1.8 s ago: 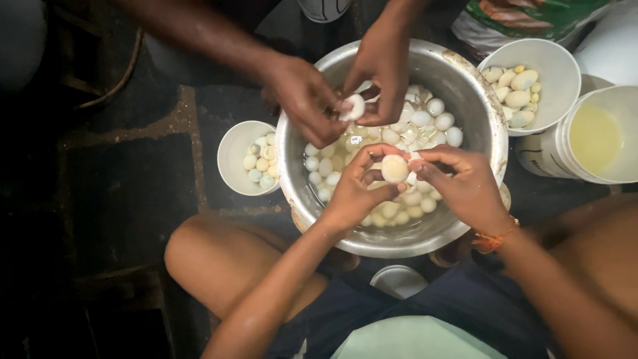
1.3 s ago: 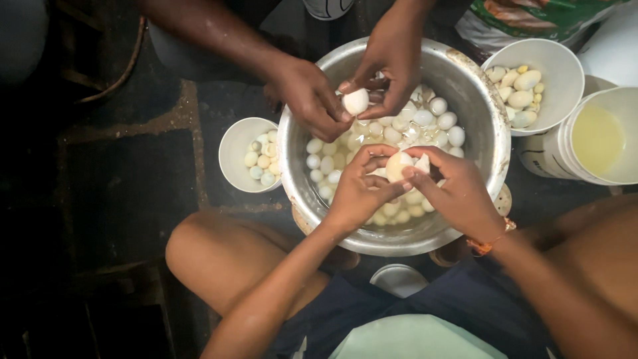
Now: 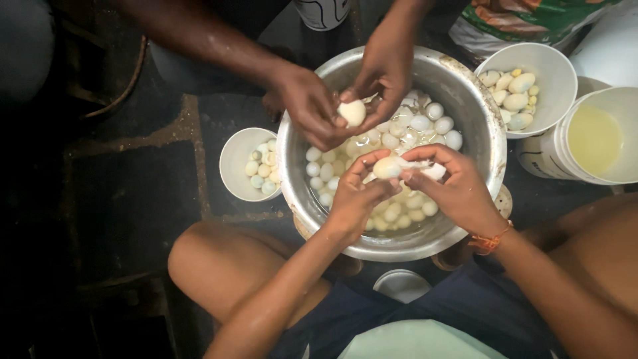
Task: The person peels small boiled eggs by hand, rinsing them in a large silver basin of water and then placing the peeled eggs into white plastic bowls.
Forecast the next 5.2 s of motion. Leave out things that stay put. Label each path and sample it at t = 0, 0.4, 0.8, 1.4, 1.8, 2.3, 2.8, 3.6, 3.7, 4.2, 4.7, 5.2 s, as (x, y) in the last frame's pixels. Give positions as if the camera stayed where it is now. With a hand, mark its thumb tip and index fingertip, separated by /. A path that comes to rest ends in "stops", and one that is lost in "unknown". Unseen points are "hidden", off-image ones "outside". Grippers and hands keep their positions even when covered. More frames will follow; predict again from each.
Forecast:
small boiled egg: (388, 169) (368, 171) hidden hidden hidden hidden hidden hidden hidden hidden hidden hidden
small boiled egg: hidden hidden hidden hidden (368, 213) (408, 177) (397, 161) (395, 160) (399, 162) (395, 165) (386, 163) (385, 158)
left hand: (393, 186)/(387, 152) (384, 175)/(383, 163) (349, 211)/(349, 207) (285, 176)/(286, 169) (308, 180)/(307, 166) (385, 193)/(400, 158) (392, 183)/(387, 143) (401, 182)/(389, 135) (403, 190)/(388, 133) (400, 190)/(392, 144) (398, 183)/(388, 145) (397, 179)/(383, 140)
right hand: (409, 177)/(406, 159) (413, 169)/(420, 144) (390, 224)/(383, 205) (365, 227)/(364, 219) (360, 219)/(363, 212) (418, 153)/(395, 161) (406, 166)/(396, 147) (410, 156)/(401, 154) (411, 155)/(401, 155) (405, 165)/(402, 154) (392, 178)/(395, 142) (405, 168)/(405, 145)

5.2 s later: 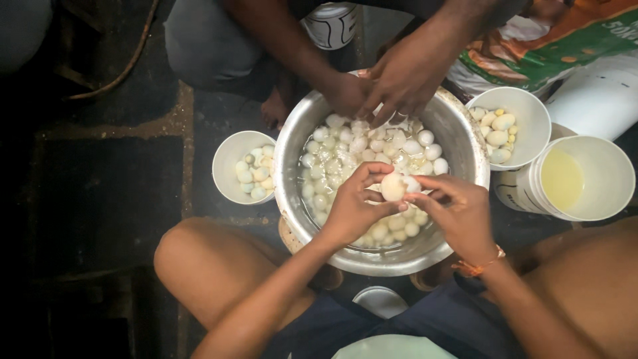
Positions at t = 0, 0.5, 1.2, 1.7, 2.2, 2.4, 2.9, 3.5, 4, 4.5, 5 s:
left hand: (406, 209)/(394, 170) (400, 203)/(392, 167) (405, 206)/(397, 174) (403, 208)/(401, 178) (404, 206)/(396, 180) (401, 203)/(392, 174) (395, 194)/(396, 178) (430, 242)/(432, 217) (426, 233)/(426, 228) (414, 226)/(420, 223) (411, 231)/(419, 226)
right hand: (412, 199)/(414, 177) (441, 178)/(446, 166) (410, 201)/(408, 182) (410, 201)/(408, 184) (410, 201)/(408, 182) (422, 191)/(416, 179) (422, 183)/(403, 185) (354, 223)/(355, 215) (335, 193)/(335, 191) (307, 161)/(305, 162) (321, 209)/(315, 190)

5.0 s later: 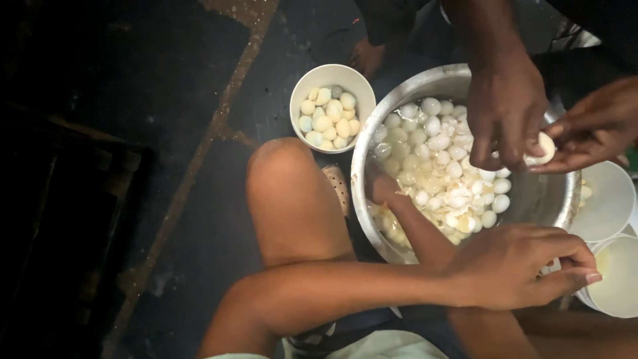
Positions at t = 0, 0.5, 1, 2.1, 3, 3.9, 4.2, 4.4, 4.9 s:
small boiled egg: hidden (381, 218) hidden (508, 223) (518, 231) (523, 220) (527, 219) (527, 219) (519, 220)
left hand: (589, 281)/(578, 275) (584, 272)/(577, 264) (506, 254)/(544, 216) (512, 244)/(522, 208) (516, 255)/(534, 213) (513, 239)/(528, 206) (518, 237)/(517, 204) (520, 236)/(529, 203) (517, 235)/(516, 202)
right hand: (363, 186)/(364, 166) (377, 220)/(375, 215) (494, 233)/(482, 217) (521, 223)/(497, 212) (526, 228)/(510, 217) (530, 237)/(531, 212) (533, 235)/(533, 213) (534, 236)/(534, 217) (532, 240)/(534, 220)

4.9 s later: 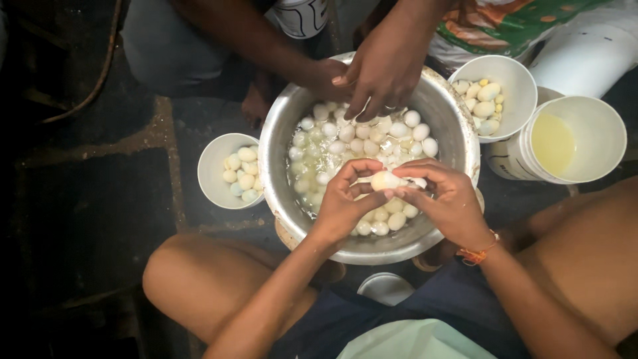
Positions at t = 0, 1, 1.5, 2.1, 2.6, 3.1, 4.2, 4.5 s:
small boiled egg: (386, 182) (369, 168) (380, 174) hidden hidden hidden hidden hidden
left hand: (390, 196)/(380, 166) (358, 170)/(361, 157) (376, 178)/(370, 165) (406, 215)/(390, 170) (427, 220)/(443, 179) (407, 186)/(415, 173) (400, 203)/(410, 183) (393, 211)/(398, 181)
right hand: (402, 193)/(397, 175) (399, 187)/(400, 171) (398, 187)/(401, 179) (380, 206)/(370, 186) (337, 220)/(338, 210) (288, 189)/(289, 190) (356, 235)/(353, 222) (406, 216)/(406, 196)

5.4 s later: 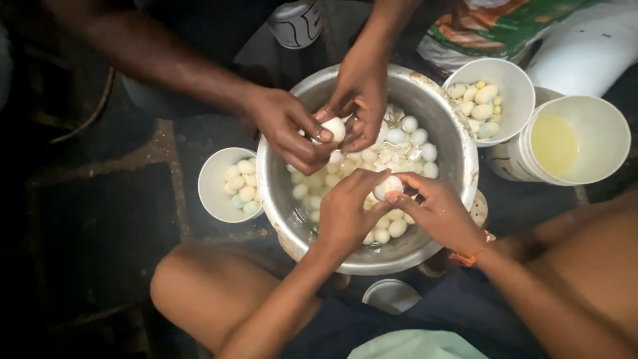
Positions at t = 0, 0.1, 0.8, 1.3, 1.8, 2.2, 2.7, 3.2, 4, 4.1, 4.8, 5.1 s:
small boiled egg: (388, 187) (387, 185) (375, 178) (385, 182) (386, 179) (386, 177) (391, 175) (386, 186) (404, 201) hidden hidden hidden
left hand: (395, 202)/(389, 168) (394, 201)/(389, 166) (383, 200)/(375, 163) (391, 203)/(384, 166) (388, 197)/(380, 168) (390, 196)/(376, 169) (388, 194)/(380, 168) (395, 198)/(385, 168) (407, 211)/(409, 192) (412, 221)/(413, 203) (405, 236)/(416, 212) (409, 239)/(422, 217)
right hand: (389, 198)/(387, 178) (391, 199)/(389, 173) (411, 182)/(405, 176) (397, 192)/(390, 169) (396, 190)/(391, 168) (395, 191)/(389, 164) (397, 189)/(394, 159) (394, 197)/(391, 174) (417, 177)/(401, 180) (406, 193)/(391, 187) (309, 210)/(304, 205) (325, 220)/(314, 213)

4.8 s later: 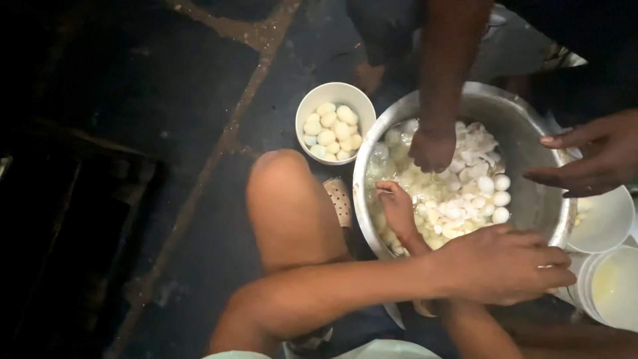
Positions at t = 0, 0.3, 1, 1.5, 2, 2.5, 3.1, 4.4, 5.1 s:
small boiled egg: hidden hidden (407, 240) (511, 238) (533, 236) (530, 236) (535, 232) (529, 234) (523, 235)
left hand: (535, 287)/(566, 275) (533, 291)/(568, 283) (535, 279)/(561, 273) (549, 254)/(558, 227) (538, 254)/(554, 229) (530, 251)/(541, 228) (534, 248)/(563, 219) (533, 256)/(551, 219) (528, 260)/(537, 222)
right hand: (380, 194)/(375, 186) (372, 210)/(365, 196) (413, 250)/(410, 242) (507, 246)/(494, 243) (540, 240)/(514, 224) (529, 252)/(524, 224) (527, 245)/(532, 221) (530, 245)/(527, 226) (523, 244)/(515, 230)

